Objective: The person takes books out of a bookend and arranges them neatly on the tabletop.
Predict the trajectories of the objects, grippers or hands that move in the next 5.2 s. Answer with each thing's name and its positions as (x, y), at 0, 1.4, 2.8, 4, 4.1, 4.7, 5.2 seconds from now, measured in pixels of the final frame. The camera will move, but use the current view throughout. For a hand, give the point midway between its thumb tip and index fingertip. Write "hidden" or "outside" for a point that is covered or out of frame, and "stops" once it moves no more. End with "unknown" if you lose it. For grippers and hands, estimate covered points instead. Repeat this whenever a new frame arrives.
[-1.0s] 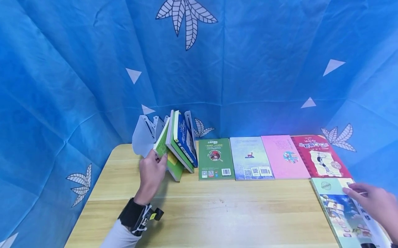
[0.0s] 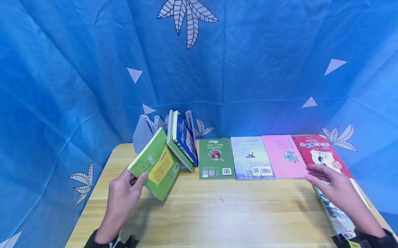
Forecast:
green book with yellow panel: (157, 166) (197, 187) (228, 200) (255, 199) (258, 200) (272, 205) (281, 208)
left hand: (139, 169) (176, 184) (207, 188) (188, 165) (184, 162) (163, 154) (162, 151)
right hand: (302, 172) (248, 181) (242, 195) (268, 189) (270, 189) (281, 193) (290, 199)

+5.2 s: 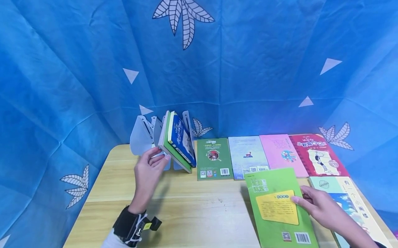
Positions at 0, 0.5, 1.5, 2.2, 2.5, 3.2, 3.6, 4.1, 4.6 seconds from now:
green book with yellow panel: (279, 208) (288, 211) (299, 213) (297, 214) stops
green book with cartoon children: (174, 145) (174, 145) (174, 145) (174, 145) (174, 145) (172, 147) (171, 149) (168, 155) (160, 163)
left hand: (159, 152) (164, 151) (165, 148) (165, 148) (165, 148) (164, 148) (161, 150) (155, 156) (143, 167)
right hand: (288, 199) (298, 202) (310, 206) (309, 210) (308, 211) (306, 212) (305, 210) (298, 192) (281, 184)

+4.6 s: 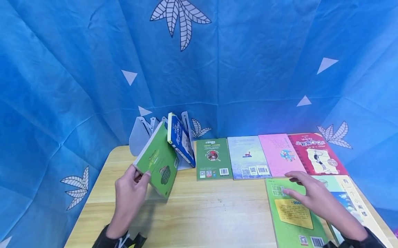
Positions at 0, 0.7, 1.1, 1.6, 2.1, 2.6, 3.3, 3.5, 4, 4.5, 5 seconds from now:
green book with cartoon children: (159, 163) (156, 173) (168, 176) (184, 178) (200, 181) (211, 188) (218, 194) (219, 195) (220, 202) (223, 208) (230, 210)
left hand: (142, 168) (136, 180) (147, 181) (161, 180) (175, 181) (186, 185) (192, 186) (192, 186) (191, 172) (180, 162) (167, 153)
right hand: (279, 183) (269, 180) (265, 179) (255, 178) (243, 178) (233, 180) (238, 189) (242, 190) (240, 193) (235, 193) (239, 195)

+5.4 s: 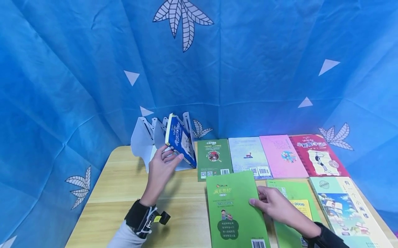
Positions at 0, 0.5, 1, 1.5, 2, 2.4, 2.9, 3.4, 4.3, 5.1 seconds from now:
green book with cartoon children: (236, 213) (244, 215) (247, 217) stops
blue Diary of a Wimpy Kid book: (181, 141) (182, 140) (182, 140) (182, 140) (182, 140) (182, 140) (181, 142) (180, 145) (175, 162) (186, 177)
left hand: (170, 150) (175, 147) (175, 146) (176, 145) (175, 143) (174, 146) (172, 148) (168, 152) (160, 168) (168, 176)
right hand: (244, 200) (256, 206) (261, 207) (263, 209) (264, 209) (264, 210) (261, 207) (257, 197) (247, 186) (227, 178)

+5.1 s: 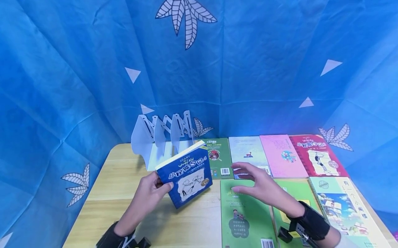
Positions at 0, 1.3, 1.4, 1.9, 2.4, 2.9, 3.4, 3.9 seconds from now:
blue Diary of a Wimpy Kid book: (187, 176) (200, 191) (199, 193) (196, 199) (197, 203) (198, 208) (200, 215) (201, 215)
left hand: (169, 175) (180, 187) (179, 187) (168, 174) (161, 172) (162, 174) (162, 176) (162, 178)
right hand: (227, 177) (217, 186) (217, 187) (213, 191) (213, 194) (212, 198) (212, 206) (212, 207)

